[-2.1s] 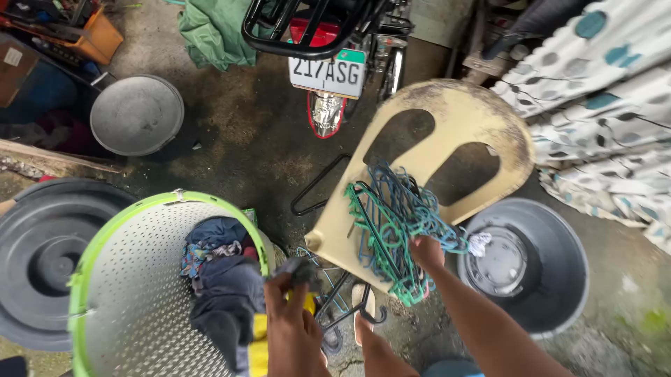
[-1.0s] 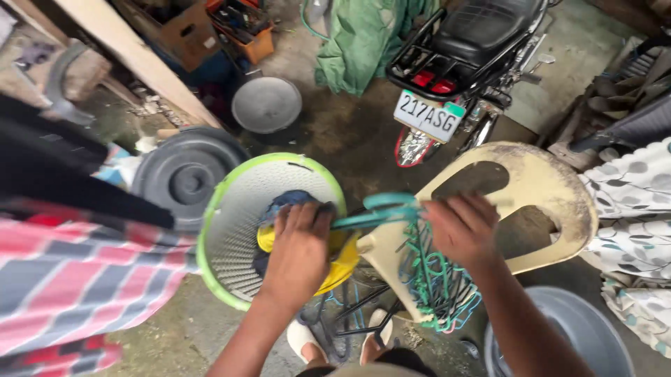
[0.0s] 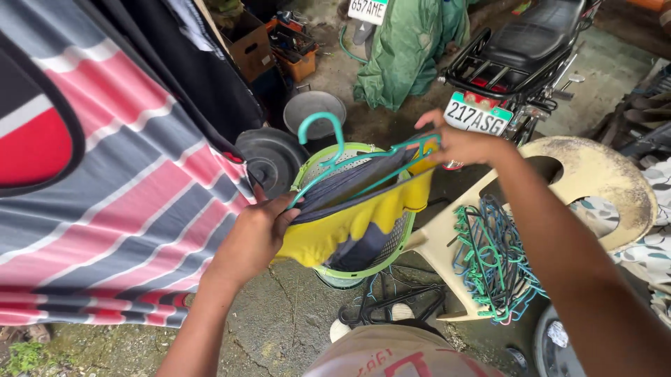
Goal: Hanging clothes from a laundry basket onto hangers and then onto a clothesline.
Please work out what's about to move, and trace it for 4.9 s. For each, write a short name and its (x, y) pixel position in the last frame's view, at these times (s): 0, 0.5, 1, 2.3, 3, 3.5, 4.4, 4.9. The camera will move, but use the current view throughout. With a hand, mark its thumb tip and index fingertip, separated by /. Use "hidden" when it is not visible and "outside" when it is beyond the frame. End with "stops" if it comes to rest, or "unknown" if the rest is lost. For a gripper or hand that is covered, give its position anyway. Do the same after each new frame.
yellow and gray sleeveless shirt: (354, 218) (324, 193) (326, 154) outside outside (65, 192) (110, 158) (110, 158)
teal plastic hanger: (351, 162) (343, 113) outside outside outside outside hidden hidden
left hand: (299, 213)/(298, 196) (272, 149)/(262, 136) (227, 50)/outside outside outside (70, 310)/(97, 306) (252, 246)/(237, 223) (330, 235)/(323, 226)
right hand: (430, 161)/(410, 145) (426, 117)/(413, 99) (471, 8)/outside outside outside (227, 161)/(229, 148) (328, 190)/(326, 178) (366, 239)/(370, 237)

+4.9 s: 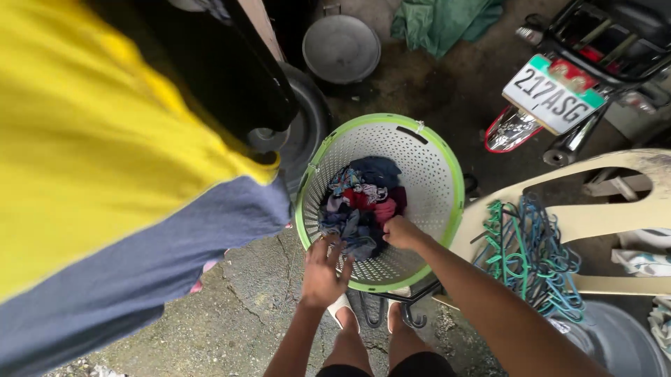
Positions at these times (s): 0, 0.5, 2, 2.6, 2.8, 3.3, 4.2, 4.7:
lavender, red and black jersey: (360, 197) (360, 197) (388, 169) (388, 159) (388, 157) (388, 102) (363, 211) (354, 186)
left hand: (348, 257)/(341, 242) (344, 241)/(341, 239) (351, 198)/(350, 183) (304, 141)/(305, 146) (370, 132)/(372, 125) (316, 233)/(335, 225) (360, 179)/(374, 184) (369, 235)/(382, 224)
right hand: (384, 239)/(389, 236) (329, 221)/(329, 216) (526, 136)/(494, 110) (555, 110)/(548, 115) (495, 186)/(601, 78) (524, 67)/outside (390, 199)/(387, 203) (397, 195)/(383, 181)

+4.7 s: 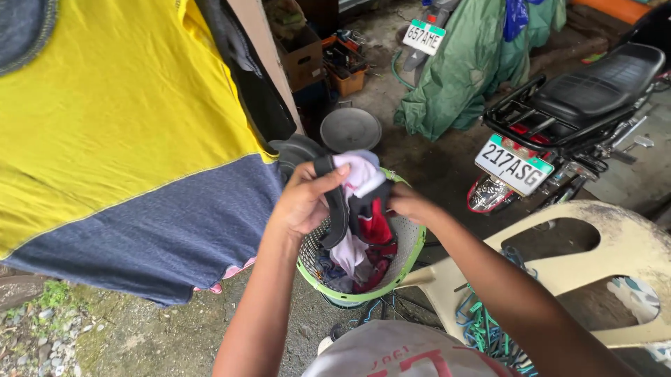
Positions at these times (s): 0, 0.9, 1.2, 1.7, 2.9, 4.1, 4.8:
lavender, red and black jersey: (353, 209) (356, 185) (358, 206) (395, 252) (432, 242) (446, 230) (343, 240)
dark gray plastic hanger: hidden hidden hidden hidden hidden (499, 222) (402, 176)
left hand: (343, 171)/(352, 169) (283, 121)/(282, 124) (307, 187)/(284, 127) (383, 234)/(380, 226) (480, 271)/(479, 263) (428, 202)/(421, 192) (340, 187)/(328, 179)
right hand: (380, 204)/(371, 196) (465, 75)/(461, 80) (446, 118)/(449, 123) (448, 224)/(445, 218) (508, 321)/(512, 325) (533, 231)/(540, 225) (351, 241)/(347, 229)

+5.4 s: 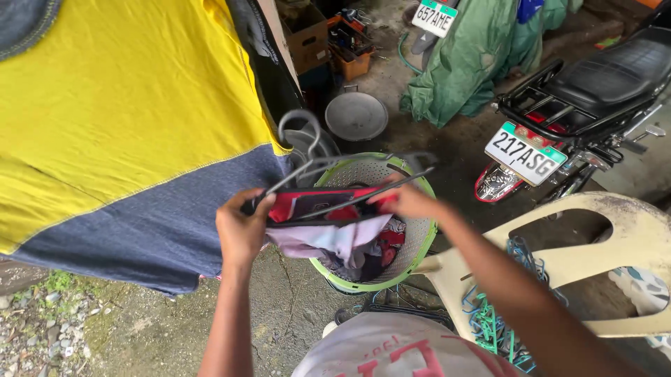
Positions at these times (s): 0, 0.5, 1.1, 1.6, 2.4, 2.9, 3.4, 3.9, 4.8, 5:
lavender, red and black jersey: (327, 225) (358, 215) (371, 220) (369, 219) (366, 220) (372, 220) (378, 154) (399, 143) (360, 198) (317, 176)
dark gray plastic hanger: (330, 168) (341, 165) (358, 179) (355, 165) (358, 168) (347, 171) (382, 14) outside (312, 87) (266, 88)
left hand: (274, 197)/(267, 193) (292, 202)/(282, 198) (295, 214)/(293, 200) (308, 200)/(302, 197) (279, 190)/(279, 182) (328, 199)/(308, 190) (300, 202)/(247, 188) (315, 215)/(299, 220) (233, 221)/(220, 206) (197, 224)/(196, 222)
right hand: (385, 213)/(370, 203) (428, 169)/(422, 161) (428, 172)/(424, 173) (429, 167)/(413, 166) (413, 166)/(417, 153) (409, 160)/(408, 141) (470, 45)/(485, 29) (526, 20)/outside (401, 42)/(407, 12) (350, 55)/(344, 14)

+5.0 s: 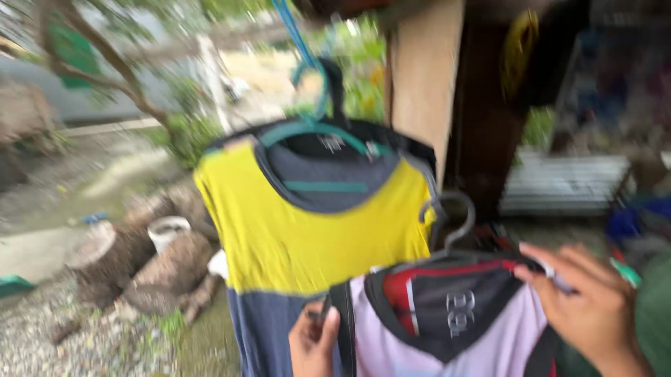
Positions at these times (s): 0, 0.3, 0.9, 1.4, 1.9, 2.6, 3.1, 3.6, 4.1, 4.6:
lavender, red and black jersey: (451, 335) (406, 274) (342, 251) (347, 259) (348, 257) (352, 288) (364, 288) (366, 288) (361, 259) (356, 267)
dark gray plastic hanger: (446, 254) (408, 183) (344, 124) (358, 127) stops
left hand: (334, 311)/(332, 308) (299, 242)/(300, 245) (245, 173)/(252, 173) (255, 196)/(257, 195) (281, 245)/(265, 238) (238, 287)/(243, 292) (244, 332)/(239, 339) (230, 318)/(231, 317) (300, 355)/(296, 354) (262, 352)/(259, 357)
right hand: (524, 268)/(531, 245) (478, 195)/(494, 182) (397, 139)/(416, 129) (469, 182)/(471, 182) (405, 257)/(419, 243) (461, 312)/(440, 294) (472, 320)/(459, 304) (482, 310)/(484, 307) (415, 336)/(430, 334) (432, 352)/(435, 357)

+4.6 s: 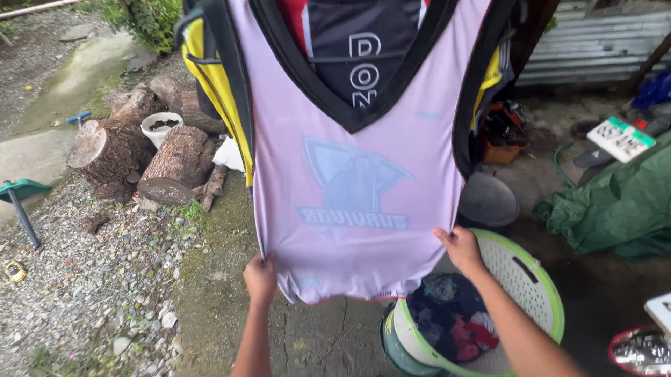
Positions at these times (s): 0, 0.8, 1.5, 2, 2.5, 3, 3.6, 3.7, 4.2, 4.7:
lavender, red and black jersey: (356, 162) (355, 299) stops
gray-blue garment: hidden (408, 328) (408, 328) (423, 330) (461, 329) (433, 293) stops
dark blue garment: hidden (462, 299) (462, 299) (462, 299) (462, 299) (463, 280) (448, 306) (458, 299) (458, 299) hidden
multicolored patterned cloth: (440, 287) (440, 287) (440, 287) (440, 287) (440, 287) (440, 287) (440, 287) (440, 287) (420, 284) (460, 296)
left hand: (272, 253)/(271, 257) (418, 323)/(419, 313) (419, 301)/(419, 297) (422, 300)/(422, 298) (423, 297)/(423, 295) (417, 299)/(419, 296) (410, 298)/(412, 295) (409, 299)/(411, 296) stops
right hand: (437, 234)/(440, 239) (479, 359)/(483, 363) (427, 308)/(429, 307) (426, 330)/(423, 318) (458, 313)/(477, 302) (452, 282)/(453, 277) (450, 302)/(457, 301) (454, 294)/(459, 283) (413, 312)/(415, 314) (433, 290)/(433, 282)

